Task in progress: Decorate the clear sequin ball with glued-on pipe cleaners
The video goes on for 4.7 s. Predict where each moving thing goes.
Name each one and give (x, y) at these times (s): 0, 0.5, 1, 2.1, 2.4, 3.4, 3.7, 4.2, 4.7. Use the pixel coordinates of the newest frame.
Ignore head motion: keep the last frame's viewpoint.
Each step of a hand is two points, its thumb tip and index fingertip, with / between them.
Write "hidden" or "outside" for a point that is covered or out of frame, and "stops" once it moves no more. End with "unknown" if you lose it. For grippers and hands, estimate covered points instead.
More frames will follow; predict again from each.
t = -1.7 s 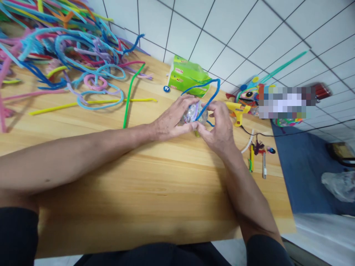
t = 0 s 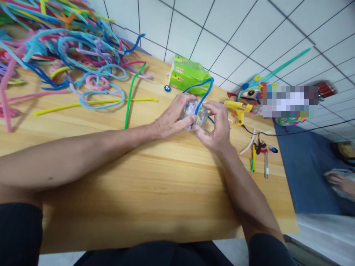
clear sequin ball: (195, 115) (196, 116) (196, 118) (196, 121) (197, 122) stops
long dark blue pipe cleaner: (211, 81) (211, 81) (214, 85) (216, 88) (216, 89) (217, 96) stops
left hand: (196, 120)/(199, 102) (195, 119)/(199, 101) (196, 127)/(203, 107) (196, 129)/(205, 110) (196, 130)/(206, 110) (197, 129)/(205, 111) (197, 132)/(205, 109) (200, 138)/(208, 109) (197, 134)/(207, 111)
right hand: (193, 126)/(200, 106) (194, 126)/(200, 105) (204, 115)/(199, 116) (203, 117)/(201, 117) (201, 117)/(201, 114) (200, 114)/(202, 112) (202, 115)/(205, 113) stops

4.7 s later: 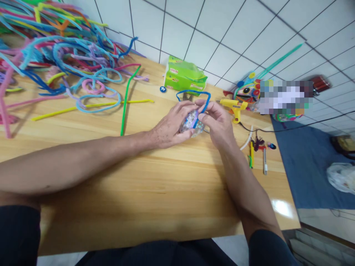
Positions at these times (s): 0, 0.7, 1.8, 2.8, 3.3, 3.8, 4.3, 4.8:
clear sequin ball: (192, 123) (193, 121) (193, 121) (193, 115) stops
long dark blue pipe cleaner: (209, 94) (216, 97) (211, 94) (202, 84) (202, 88) (203, 87) (203, 88) (200, 86)
left hand: (193, 133)/(201, 110) (193, 131)/(201, 111) (193, 129)/(200, 109) (193, 116)/(194, 101) stops
right hand: (197, 116)/(199, 114) (197, 120)/(195, 122) (197, 122)/(196, 114) (188, 128)/(192, 108) (189, 128)/(191, 109) (188, 129)/(191, 111) (189, 128)/(191, 109) (190, 127)/(189, 110)

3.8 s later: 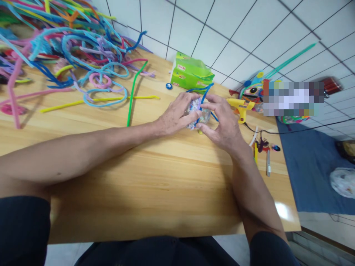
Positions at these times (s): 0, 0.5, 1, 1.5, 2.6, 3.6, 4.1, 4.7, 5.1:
left hand: (200, 114)/(201, 99) (200, 115)/(202, 99) (201, 114)/(202, 99) (200, 114)/(201, 99) (199, 113)/(201, 99) (198, 130)/(202, 97) (199, 120)/(199, 98) stops

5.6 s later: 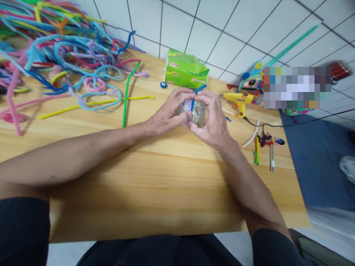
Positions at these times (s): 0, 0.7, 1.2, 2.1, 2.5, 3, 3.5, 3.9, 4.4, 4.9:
left hand: (191, 116)/(198, 98) (192, 115)/(198, 98) (193, 114)/(199, 98) (192, 116)/(198, 99) (191, 119)/(198, 99) (193, 130)/(199, 99) (193, 128)/(199, 99) (191, 128)/(199, 98) (191, 124)/(199, 96) (192, 125)/(200, 97)
right hand: (187, 121)/(193, 98) (189, 121)/(192, 102) (189, 123)/(193, 102) (189, 121)/(194, 103) (188, 121)/(193, 103) (188, 123)/(193, 103) (191, 118)/(194, 103) (192, 117)/(194, 102) (251, 94)/(255, 95) (233, 98)/(236, 98)

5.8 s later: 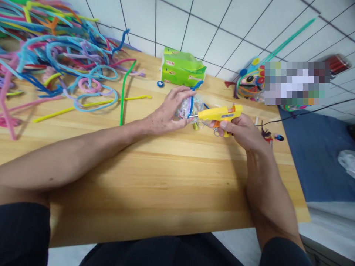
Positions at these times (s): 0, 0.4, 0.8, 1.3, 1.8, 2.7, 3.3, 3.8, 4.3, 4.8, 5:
yellow hot glue gun: (222, 115) (221, 115) (219, 116) (220, 116) (219, 115) (219, 115) (220, 115) (220, 115) (221, 115) (248, 96) (241, 98)
left hand: (192, 126)/(198, 94) (192, 126)/(198, 95) (193, 128)/(198, 94) (191, 117)/(197, 95) (193, 116)/(196, 97) (191, 114)/(197, 96) (191, 114)/(196, 96) (191, 117)/(197, 96) (193, 122)/(196, 95) stops
right hand: (219, 123)/(217, 125) (217, 123)/(218, 126) (215, 124)/(216, 124) (213, 123)/(216, 124) (214, 123)/(215, 125) (215, 122)/(216, 124) (215, 122)/(217, 126) (215, 122)/(216, 124) (216, 122)/(217, 125) (241, 102)/(244, 100) (234, 102)/(238, 100)

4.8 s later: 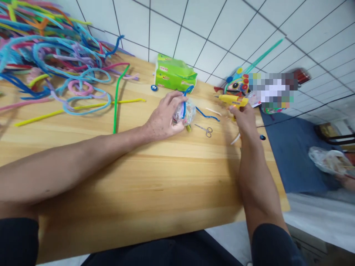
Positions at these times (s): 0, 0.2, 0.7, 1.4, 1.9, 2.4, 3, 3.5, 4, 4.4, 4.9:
yellow hot glue gun: (234, 101) (228, 103) (223, 104) stops
right hand: (228, 106)/(231, 105) (223, 106)/(225, 104) (213, 108)/(218, 98) (184, 118)/(187, 109) (184, 119)/(187, 109) (185, 119)/(186, 109) (184, 119)/(186, 108) (183, 120)/(186, 109) (184, 122)/(186, 107) stops

